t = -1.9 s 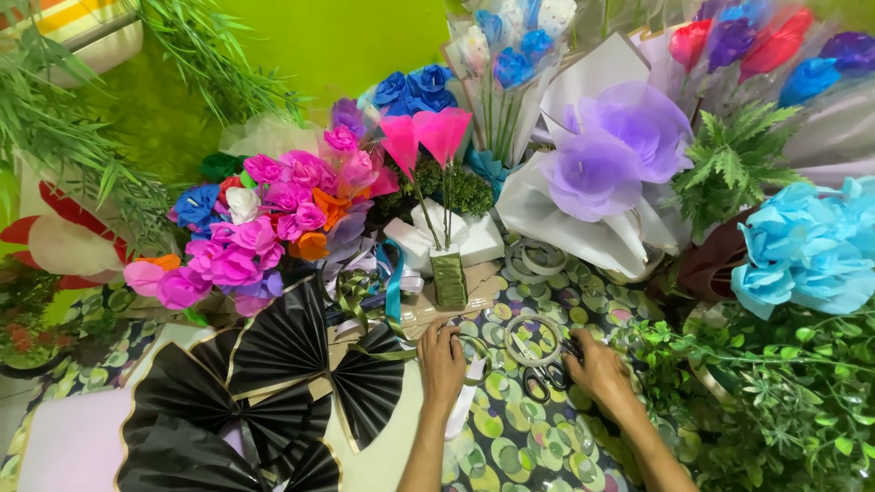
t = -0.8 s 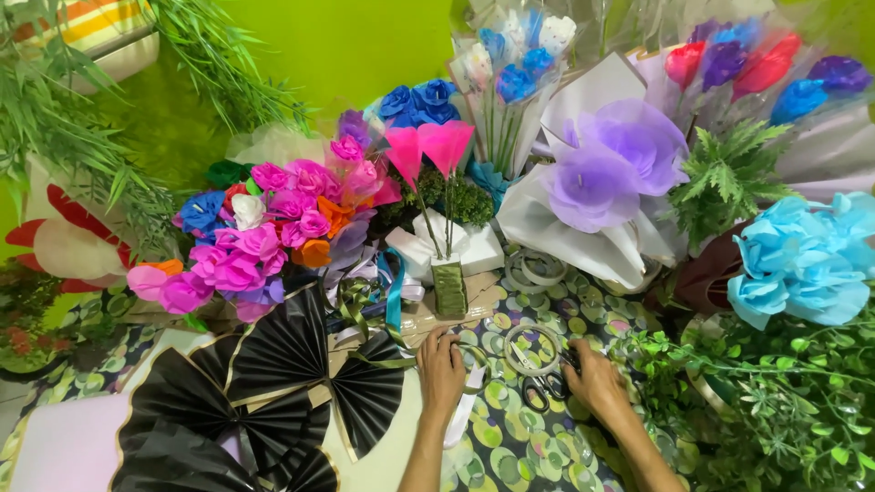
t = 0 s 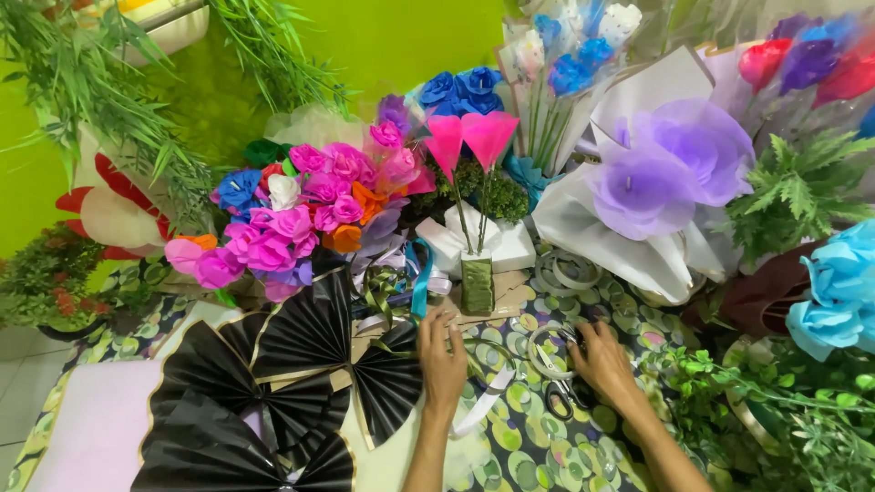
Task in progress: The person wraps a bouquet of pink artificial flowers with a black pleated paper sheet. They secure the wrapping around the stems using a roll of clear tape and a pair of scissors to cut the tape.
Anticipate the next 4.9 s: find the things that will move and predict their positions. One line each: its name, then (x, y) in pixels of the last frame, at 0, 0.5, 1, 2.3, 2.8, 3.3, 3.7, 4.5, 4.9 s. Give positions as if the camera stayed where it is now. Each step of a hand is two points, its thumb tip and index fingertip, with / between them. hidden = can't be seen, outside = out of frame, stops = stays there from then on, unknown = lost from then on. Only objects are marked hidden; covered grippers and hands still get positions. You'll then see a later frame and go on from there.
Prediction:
black pleated paper fan with gold edge: (336, 351) (336, 351) (336, 351) (336, 342) (363, 313) (454, 286) (449, 259) (310, 261) (510, 243)
olive green ribbon: (469, 362) (456, 344) (456, 342) (460, 343) (460, 343) (460, 343) (460, 343) (460, 343) (448, 324)
left hand: (456, 328)/(456, 316) (413, 329)/(428, 324) (409, 328)/(412, 320) (356, 356)/(329, 333) (372, 342)/(354, 318) (448, 323)/(403, 295) (452, 293)/(446, 275) (348, 302)/(346, 306) (493, 321)/(480, 297)
right hand: (571, 347)/(574, 325) (570, 342)/(575, 323) (571, 342)/(575, 323) (572, 341)/(578, 325) (559, 338)/(564, 318) (461, 334)/(453, 316) (467, 306)/(464, 300) (480, 317)/(459, 282) (489, 284)/(490, 294)

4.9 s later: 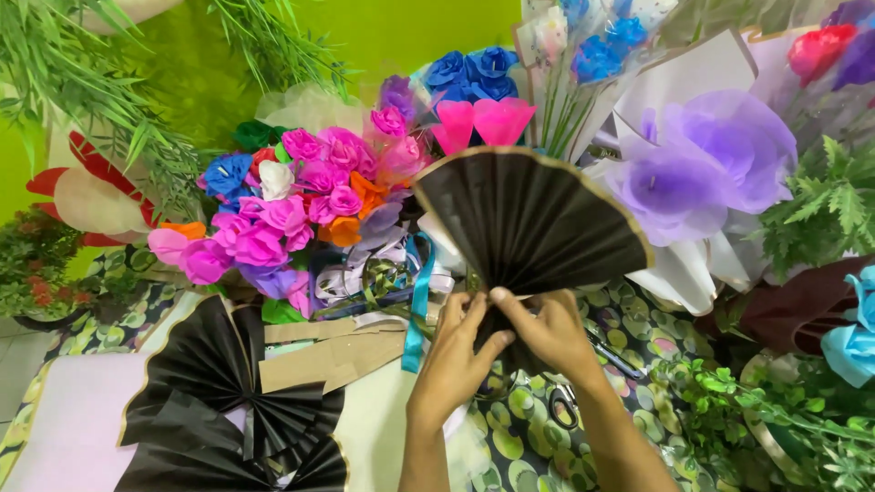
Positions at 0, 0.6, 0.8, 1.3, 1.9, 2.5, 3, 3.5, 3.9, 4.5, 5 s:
black pleated paper fan with gold edge: (522, 246) (598, 233) (588, 234) (497, 248) (393, 231) (398, 228) (430, 228) (442, 212) (466, 213) (458, 211) (482, 219)
pink flower bouquet in green-wrapped foam block: (483, 134) (483, 134) (483, 134) (483, 134) (483, 134) (518, 180) (563, 150) (465, 199) (490, 199) (472, 203) (489, 217)
olive green ribbon: (451, 335) (436, 308) (376, 256) (375, 274) stops
left hand: (501, 330)/(486, 302) (415, 311)/(407, 309) (350, 240)/(334, 215) (506, 312)/(496, 285) (408, 278)/(400, 289) (408, 270)/(386, 262) (441, 270)/(405, 259) (465, 269)/(452, 254) (476, 267)/(471, 237) (497, 298)/(451, 242) (500, 318)/(469, 238)
right hand: (498, 292)/(498, 300) (573, 279)/(587, 263) (566, 280)/(575, 264) (503, 298)/(502, 273) (534, 350)/(538, 301) (506, 275)/(527, 257) (567, 281)/(572, 246) (506, 302)/(499, 273) (503, 302)/(497, 269) (506, 298)/(512, 259) (528, 277)/(525, 259)

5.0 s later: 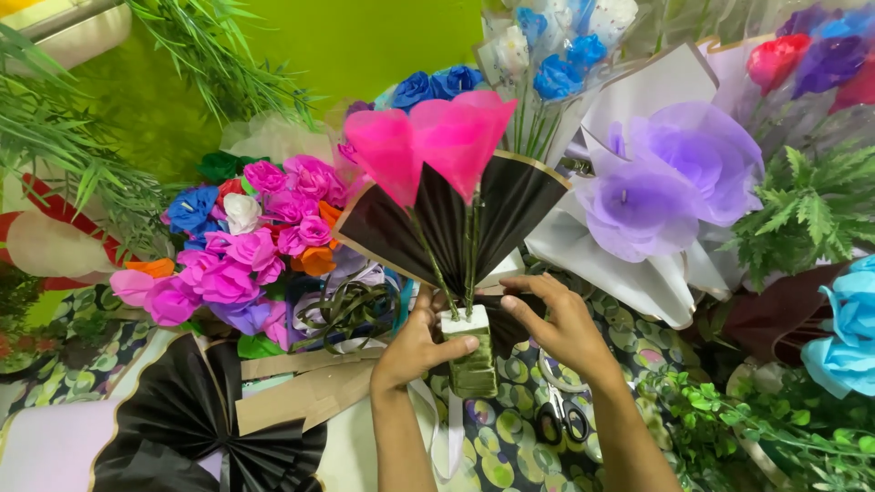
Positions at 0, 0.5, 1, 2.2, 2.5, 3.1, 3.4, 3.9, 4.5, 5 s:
black pleated paper fan with gold edge: (451, 243) (450, 242) (456, 239) (493, 229) (518, 235) (480, 221) (453, 221) (449, 223) (455, 226) (471, 261)
pink flower bouquet in green-wrapped foam block: (451, 246) (452, 242) (460, 243) (476, 236) (507, 231) (460, 217) (443, 215) (444, 220) (449, 222) (435, 247)
left hand: (476, 344)/(441, 261) (479, 342)/(436, 266) (482, 343)/(440, 266) (486, 348)/(469, 295) (458, 316)/(458, 284) (473, 346)/(463, 291) (482, 339)/(463, 282) (499, 333)/(462, 276) (429, 287)/(459, 276) (448, 301)/(455, 290)
right hand: (502, 300)/(498, 281) (484, 333)/(477, 299) (485, 327)/(475, 300) (493, 335)/(496, 298) (497, 338)/(501, 304) (518, 299)/(517, 267) (493, 340)/(503, 275) (476, 344)/(487, 290) (486, 343)/(488, 304) (513, 343)/(507, 306)

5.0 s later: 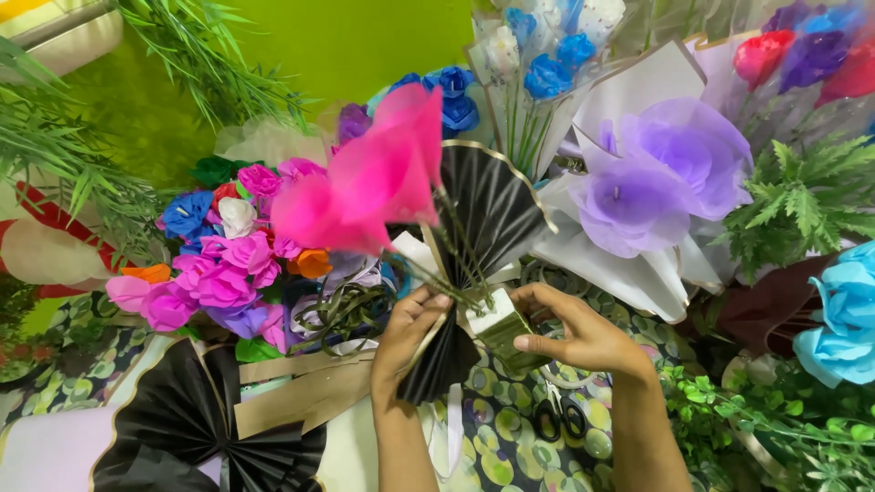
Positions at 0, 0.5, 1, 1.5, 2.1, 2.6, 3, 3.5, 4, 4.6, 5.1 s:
black pleated paper fan with gold edge: (468, 260) (444, 294) (441, 287) (439, 277) (399, 264) (427, 260) (426, 273) (424, 267) (423, 267) (430, 269) (436, 270)
pink flower bouquet in green-wrapped foam block: (431, 246) (417, 262) (418, 248) (419, 250) (431, 236) (486, 265) (472, 268) (470, 264) (464, 265) (477, 276) (479, 281)
left hand: (445, 299)/(452, 289) (436, 289)/(444, 282) (426, 287)/(429, 277) (433, 313)/(424, 290) (454, 308)/(453, 285) (456, 284)/(465, 286) (498, 333)/(444, 279) (495, 332)/(460, 286) (488, 337)/(458, 297) (469, 357)/(455, 304) (450, 334)/(453, 310)
right hand: (510, 340)/(503, 304) (498, 353)/(490, 325) (497, 339)/(485, 308) (498, 340)/(486, 307) (489, 334)/(482, 307) (482, 337)/(477, 307) (478, 341)/(477, 314) (467, 345)/(465, 297) (474, 347)/(475, 294) (464, 345)/(461, 273) (479, 346)/(474, 293)

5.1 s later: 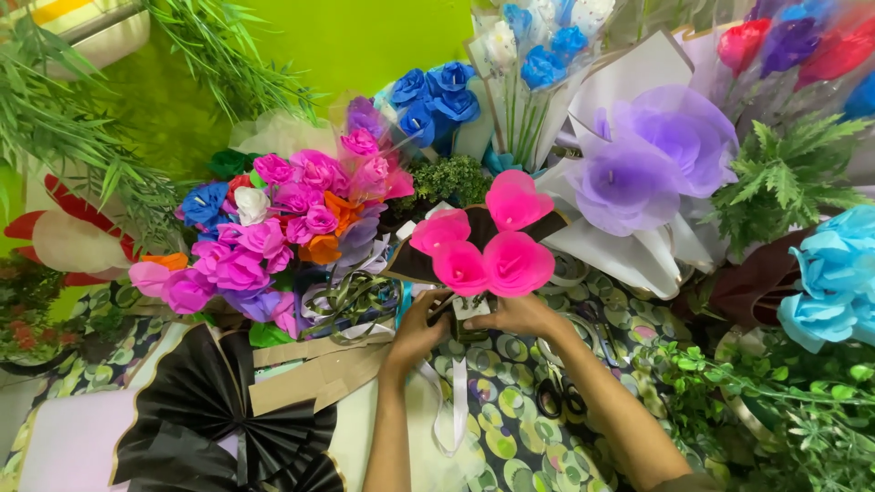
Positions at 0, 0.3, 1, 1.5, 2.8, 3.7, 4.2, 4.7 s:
black pleated paper fan with gold edge: (437, 257) (477, 257) (475, 264) (463, 260) stops
left hand: (452, 317)/(454, 294) (439, 309)/(446, 294) (456, 290)/(457, 281) (440, 283)/(435, 269) (464, 290)/(440, 265) (467, 275)/(443, 256) (457, 280)/(443, 277) (442, 283)/(433, 273)
right hand: (480, 328)/(474, 278) (476, 324)/(477, 287) (452, 342)/(470, 299) (472, 332)/(480, 293) (469, 298)/(478, 270) (485, 264)/(477, 278) (477, 273)/(482, 271) (577, 329)/(576, 319)

